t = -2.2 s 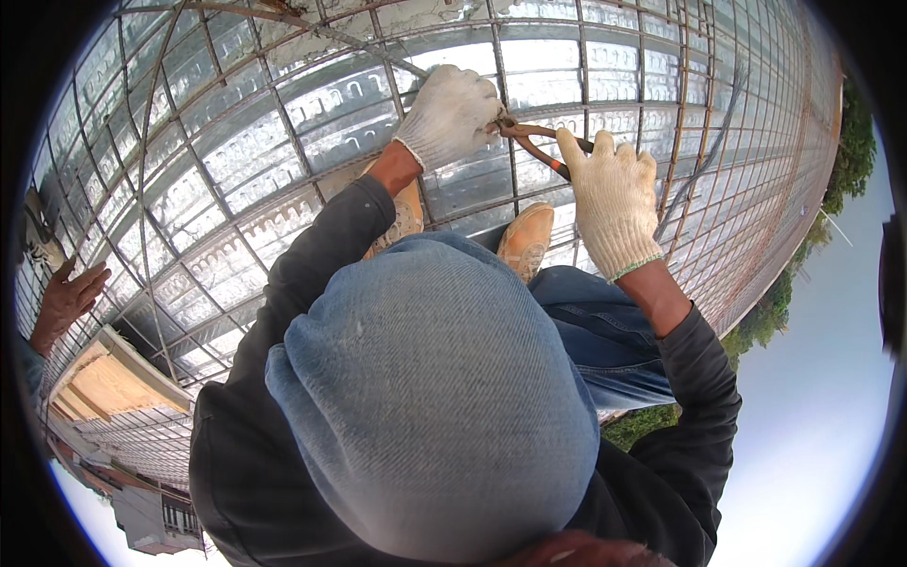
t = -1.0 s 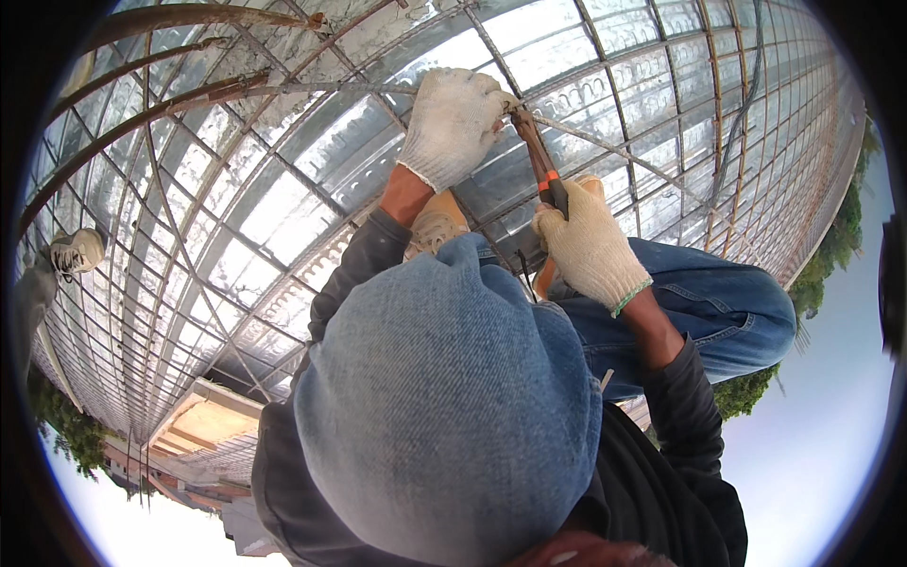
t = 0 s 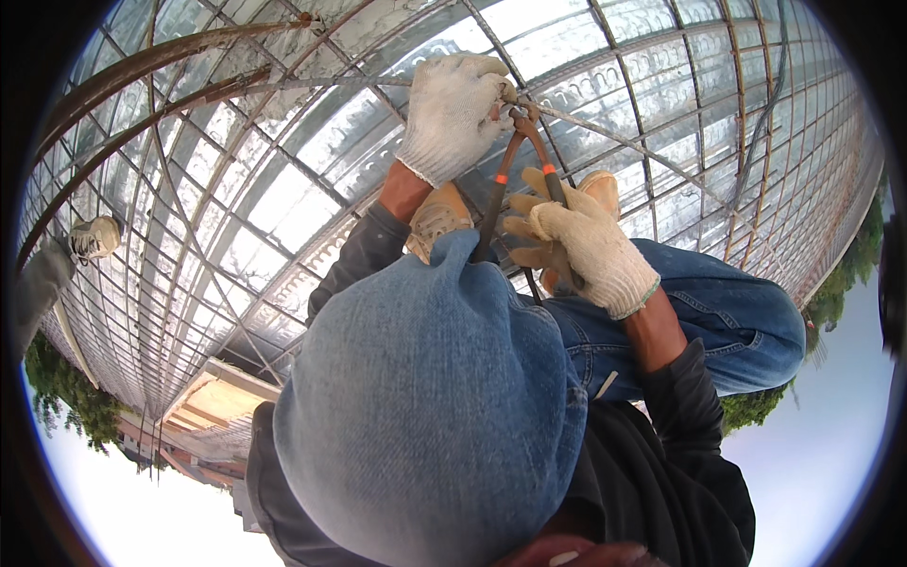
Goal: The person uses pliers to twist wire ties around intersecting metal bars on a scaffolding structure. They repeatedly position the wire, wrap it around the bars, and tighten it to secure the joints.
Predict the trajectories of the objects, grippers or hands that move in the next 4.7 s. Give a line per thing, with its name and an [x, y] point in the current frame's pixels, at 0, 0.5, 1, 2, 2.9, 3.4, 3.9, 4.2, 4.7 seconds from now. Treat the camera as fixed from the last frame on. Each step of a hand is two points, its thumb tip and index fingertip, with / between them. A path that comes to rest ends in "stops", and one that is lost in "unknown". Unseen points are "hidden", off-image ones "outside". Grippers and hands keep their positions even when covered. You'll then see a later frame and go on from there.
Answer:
rusty pliers with black and orange handles: [524, 174] [523, 170] [526, 167] [542, 182] [536, 181] [554, 183] [536, 184] [537, 187] [548, 187]
left hand: [499, 112]/[503, 95] [499, 108]/[505, 95] [513, 193]/[511, 177] [561, 151]/[567, 169] [547, 136]/[552, 169] [568, 139]/[563, 167] [525, 135]/[558, 168] [548, 131]/[558, 156] [573, 147]/[578, 161]
right hand: [533, 215]/[524, 191] [535, 206]/[528, 185] [547, 189]/[525, 193] [518, 254]/[533, 240] [538, 227]/[511, 231] [546, 242]/[576, 185] [528, 233]/[508, 220] [529, 242]/[505, 233] [538, 247]/[551, 217]

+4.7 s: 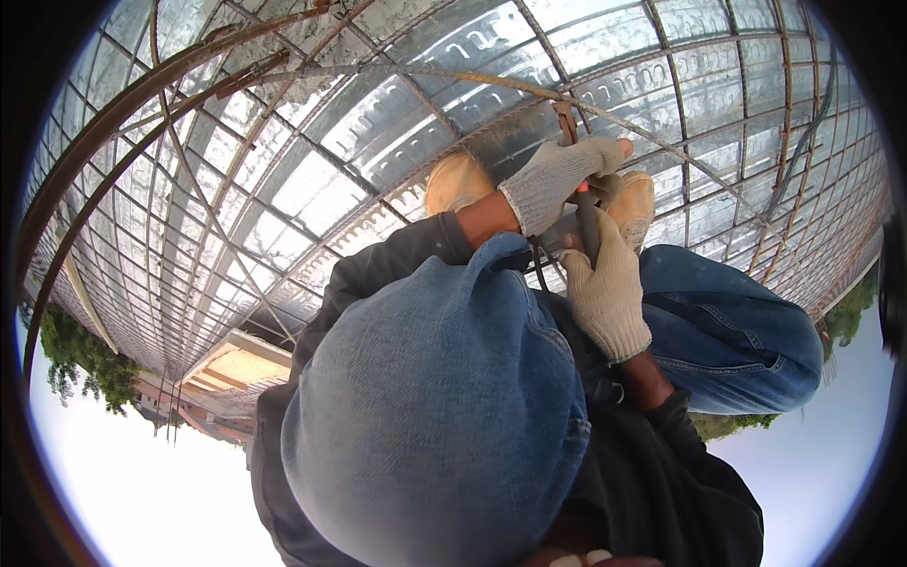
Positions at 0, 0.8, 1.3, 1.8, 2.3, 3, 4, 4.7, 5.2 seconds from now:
rusty pliers with black and orange handles: [582, 189] [573, 186] [573, 194] [580, 201] [382, 88] [674, 157] [663, 248] [672, 254] [672, 254]
left hand: [613, 151]/[616, 164] [593, 148]/[600, 156] [601, 158]/[599, 162] [595, 168]/[616, 175] [459, 135]/[532, 119] [532, 154]/[548, 153] unknown
right hand: [567, 249]/[583, 218] [562, 236]/[550, 242] [547, 234]/[541, 238] [574, 247]/[560, 257] [431, 139]/[453, 162] [686, 212]/[671, 140] [658, 276]/[660, 231] [696, 198]/[705, 190] [688, 182]/[694, 181]

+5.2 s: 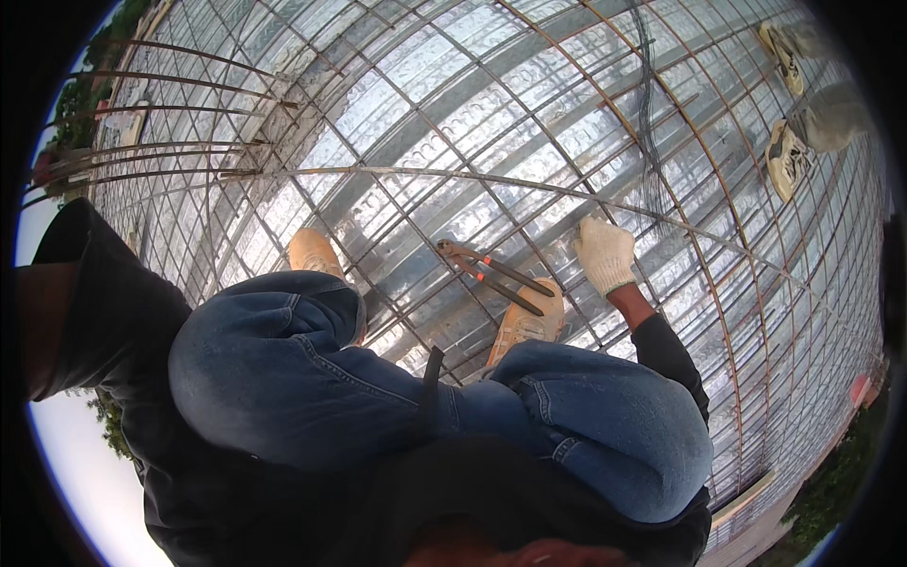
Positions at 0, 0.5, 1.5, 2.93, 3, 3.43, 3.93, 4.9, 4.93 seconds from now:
bundle of tie wires: [645, 113] [645, 113] [645, 113] [645, 113] [645, 113] [645, 113] [645, 113] [701, 89] [712, 93]
left hand: [301, 135]/[362, 69] [442, 274]/[469, 260] [428, 263]/[432, 243] [487, 331]/[495, 316] [486, 331]/[494, 315] [483, 314]/[485, 296] [492, 282]/[493, 260] [535, 226]/[544, 208] [541, 225]/[549, 206]
right hand: [580, 240]/[588, 237] [609, 255]/[605, 245] [613, 201]/[611, 187] [568, 138]/[565, 127] [491, 138]/[491, 129] [466, 99]/[461, 79] [677, 182]/[687, 174] [683, 152]/[651, 149] [692, 150]/[660, 147]

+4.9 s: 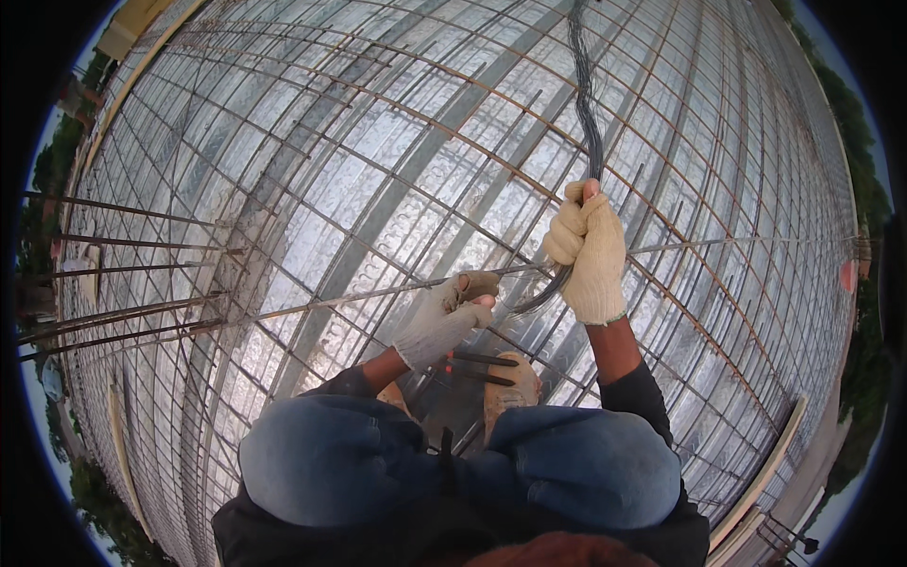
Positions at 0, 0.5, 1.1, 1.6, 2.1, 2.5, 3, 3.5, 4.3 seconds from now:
bundle of tie wires: [591, 135] [626, 180] [607, 183] [632, 176] [748, 200] [797, 226] [664, 101] [627, 108] [627, 108]
single thin tie wire: hidden hidden hidden [526, 296] [519, 278] [491, 292] [316, 369] [369, 363] [485, 325]
left hand: [487, 309]/[489, 287] [493, 314]/[492, 312] [511, 283]/[513, 260] [507, 299]/[506, 292] [416, 312]/[418, 305] [317, 333]/[316, 325] [291, 390]/[288, 381] [335, 390]/[334, 379] [243, 319]/[255, 319]
right hand: [592, 192]/[563, 202] [621, 194]/[597, 201] [610, 200]/[582, 207] [636, 195]/[603, 196] [740, 207]/[723, 190] [794, 216]/[792, 206] [641, 87]/[639, 92] [426, 365]/[414, 348] [502, 326]/[485, 306]

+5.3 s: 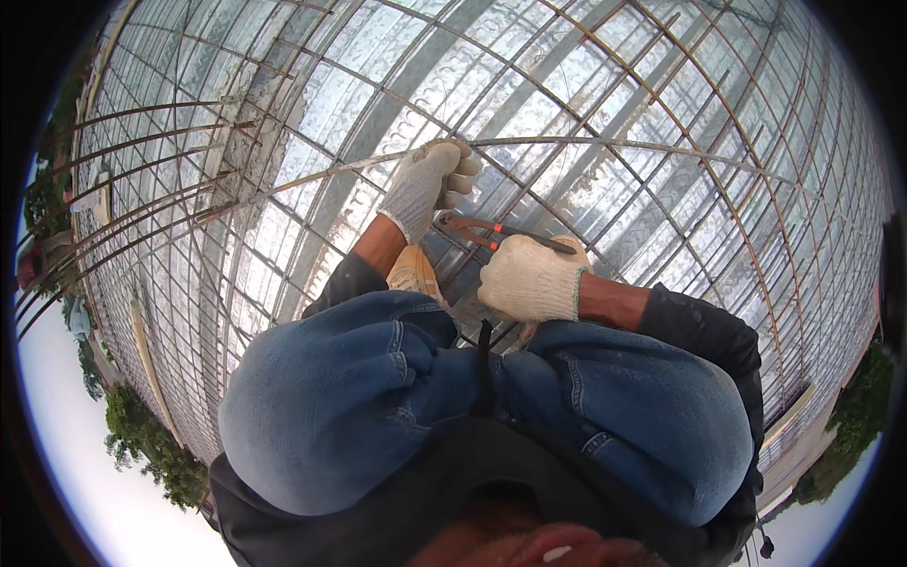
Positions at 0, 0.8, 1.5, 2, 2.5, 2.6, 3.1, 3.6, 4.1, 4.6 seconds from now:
single thin tie wire: [475, 227] [481, 169] [503, 139] [498, 139] [505, 140] [502, 141] [502, 149] [512, 146] [605, 158] [626, 187]
left hand: [452, 148]/[462, 152] [466, 142]/[478, 146] [485, 153]/[494, 153] [476, 155]/[484, 154] [482, 158]/[491, 159] [481, 161]/[492, 161] [495, 169]/[505, 172] [497, 171]/[517, 203] [531, 210]/[532, 235] [541, 252]/[544, 263]
right hand: [511, 305]/[515, 293] [492, 208]/[486, 188] [526, 127]/[517, 141] [520, 126]/[508, 122] [531, 119]/[518, 118] [526, 122]/[512, 126] [518, 135]/[507, 133] [519, 140]/[500, 133] [696, 90]/[679, 74] [728, 103]/[717, 87]

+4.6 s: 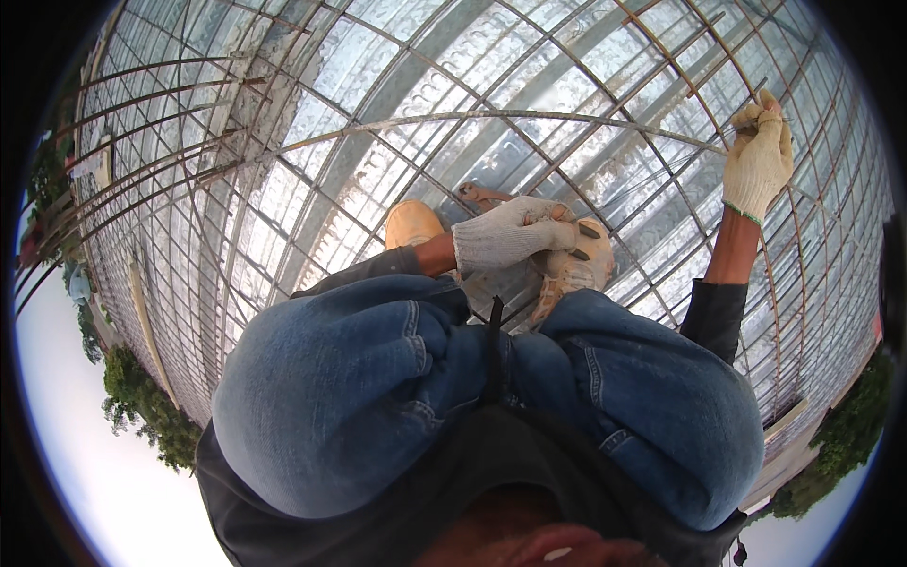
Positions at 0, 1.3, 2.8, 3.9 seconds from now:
single thin tie wire: [659, 177] [552, 150] [537, 174] [474, 96]
left hand: [567, 233]/[567, 245] [546, 173]/[540, 151] [529, 175]/[531, 143] [371, 64]/[375, 66]
right hand: [768, 110]/[758, 92] [565, 149]/[560, 136] [552, 181]/[554, 109] [571, 145]/[550, 126]

